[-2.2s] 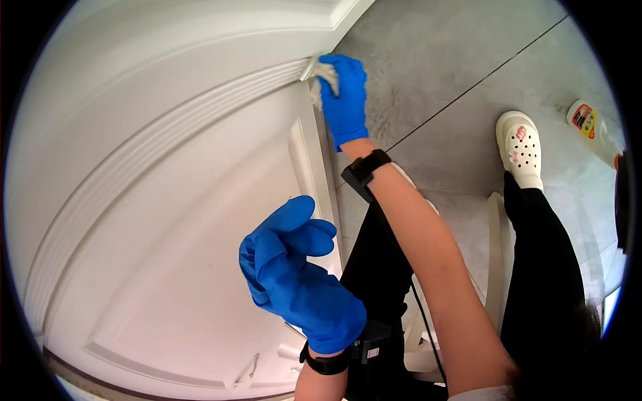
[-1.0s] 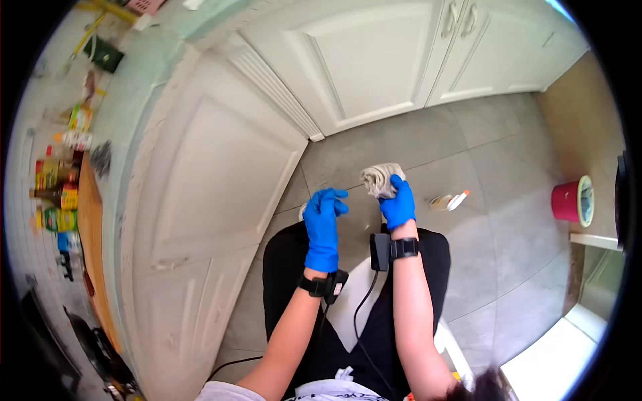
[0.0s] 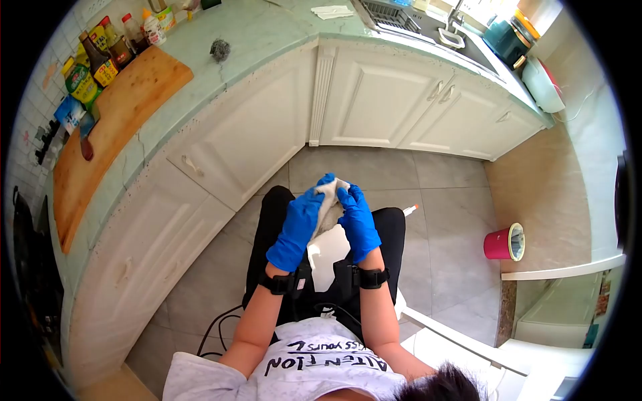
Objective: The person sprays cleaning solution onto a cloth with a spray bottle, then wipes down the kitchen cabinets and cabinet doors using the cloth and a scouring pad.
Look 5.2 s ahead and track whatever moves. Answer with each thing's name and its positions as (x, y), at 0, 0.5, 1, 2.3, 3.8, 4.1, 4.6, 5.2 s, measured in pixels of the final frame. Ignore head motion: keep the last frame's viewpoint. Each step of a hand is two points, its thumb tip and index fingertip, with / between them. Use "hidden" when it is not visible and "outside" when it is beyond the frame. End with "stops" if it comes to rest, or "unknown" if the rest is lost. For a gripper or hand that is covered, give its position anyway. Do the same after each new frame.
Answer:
beige cleaning cloth: (330, 200) (327, 214) (321, 215) (340, 187) (310, 115) (312, 103) (311, 107) (323, 55)
left hand: (327, 200)/(326, 181) (308, 192)/(318, 181) (312, 203)/(318, 192) (327, 198)/(344, 189) (313, 118)/(304, 108) (316, 105)/(307, 96) (316, 108)/(304, 101) (327, 57)/(314, 50)
right hand: (341, 187)/(339, 182) (333, 209)/(340, 193) (341, 217)/(340, 204) (356, 190)/(342, 184) (328, 120)/(318, 119) (346, 129)/(337, 130) (343, 124)/(333, 123) (352, 129)/(344, 127)

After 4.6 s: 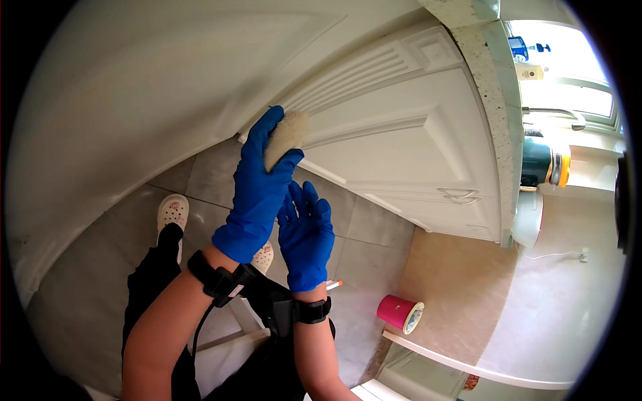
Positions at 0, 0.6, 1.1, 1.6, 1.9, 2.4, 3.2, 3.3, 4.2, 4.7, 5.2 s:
beige cleaning cloth: (286, 137) (423, 53) hidden hidden hidden (359, 70) (250, 142) (249, 145) (239, 156) (238, 149) (245, 151)
left hand: (298, 149)/(279, 111) (422, 64)/(420, 24) (410, 61)/(433, 23) (405, 64)/(420, 29) (330, 96)/(340, 54) (344, 87)/(361, 42) (254, 137)/(251, 128) (252, 141)/(250, 131) (244, 150)/(245, 142) (238, 142)/(241, 140) (240, 150)/(243, 148)
right hand: (328, 203)/(307, 182) (334, 212)/(321, 194) (316, 224)/(314, 202) (295, 228)/(303, 205) (294, 224)/(303, 197) (320, 220)/(327, 200) (304, 184)/(305, 178) (301, 181)/(302, 175) (264, 176)/(265, 172) (250, 150)/(249, 142) (253, 150)/(255, 143)

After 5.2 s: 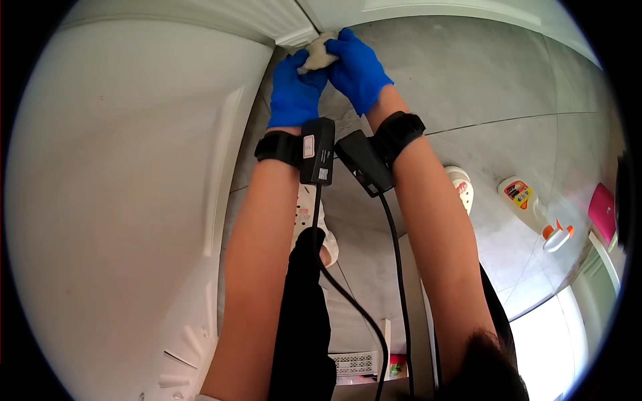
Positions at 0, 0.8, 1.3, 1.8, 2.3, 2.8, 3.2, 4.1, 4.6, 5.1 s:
beige cleaning cloth: (318, 53) (299, 93) hidden hidden outside outside outside outside outside outside
left hand: (305, 59)/(311, 50) (278, 112)/(289, 67) unknown
right hand: (328, 42)/(325, 26) (324, 97)/(311, 58) unknown

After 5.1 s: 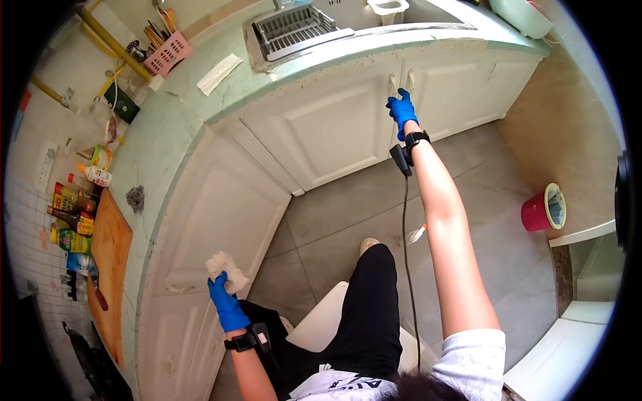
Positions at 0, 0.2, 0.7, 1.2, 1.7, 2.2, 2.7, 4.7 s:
beige cleaning cloth: (227, 272) (228, 274) (299, 282) (307, 298) (314, 317) (322, 348) (302, 372) (197, 322)
white wooden chair: (321, 321) (321, 321) (321, 321) (321, 321) (335, 344) (340, 373) (322, 395) (330, 368)
left hand: (222, 271)/(215, 263) (225, 273)/(220, 265) (288, 281)/(295, 278) (304, 294)/(302, 294) (313, 313)/(308, 317) (314, 339)/(309, 341) (302, 364)/(298, 366) (182, 339)/(178, 322)
right hand: (389, 100)/(397, 90) (384, 140)/(383, 140) (432, 324)/(435, 327) (437, 362)/(443, 378) (426, 361)/(439, 374) outside outside (410, 280)/(413, 263)

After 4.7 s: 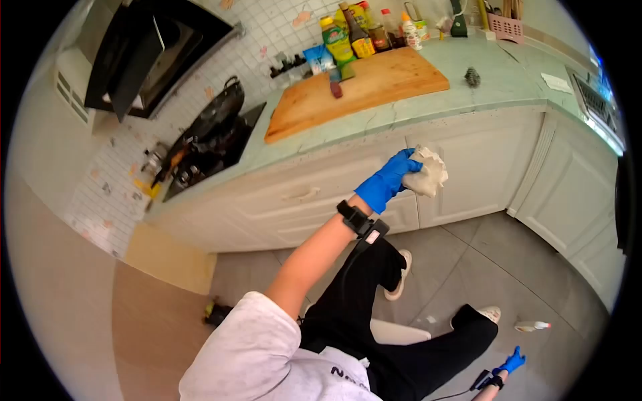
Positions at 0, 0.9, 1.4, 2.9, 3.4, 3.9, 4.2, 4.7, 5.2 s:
beige cleaning cloth: (426, 171) (499, 83) stops
white spray bottle with orange nozzle: (531, 326) (531, 326) (529, 336) (477, 227) (444, 251) (458, 246) (493, 226) (562, 276) (544, 383)
white panelled cabinet door: (471, 168) (471, 168) (471, 168) (471, 168) (472, 165) (503, 204) (499, 207) (523, 217) (547, 230)
left hand: (413, 162)/(419, 150) (481, 147)/(484, 137) (428, 185)/(429, 176) (457, 238)/(458, 201) (425, 180)/(425, 166) (465, 272)/(480, 248) (480, 285)/(492, 256) (452, 252)/(460, 248) (464, 304)/(487, 268)
right hand: (516, 342)/(526, 335) (533, 318)/(543, 328) (533, 329)/(542, 338) (477, 218)/(497, 204) (463, 244)/(483, 234) (461, 232)/(487, 220) (487, 227)/(508, 215) (558, 272)/(569, 259) (572, 338)/(568, 341)

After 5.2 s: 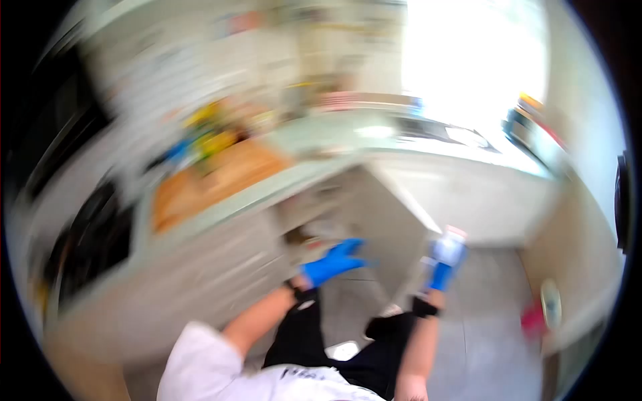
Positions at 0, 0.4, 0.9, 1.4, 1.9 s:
beige cleaning cloth: (329, 151) (329, 151) (329, 152) (417, 206) (432, 238)
white spray bottle with orange nozzle: (444, 253) (387, 207) (309, 113) (332, 125) (334, 124)
left hand: (361, 262)/(362, 241) (392, 251)/(384, 221) (317, 115)/(310, 111) (340, 125)/(332, 123) (381, 185)/(381, 174)
right hand: (443, 235)/(443, 238) (384, 210)/(398, 191) (327, 155)/(325, 148) (421, 176)/(419, 179) (437, 225)/(436, 217)

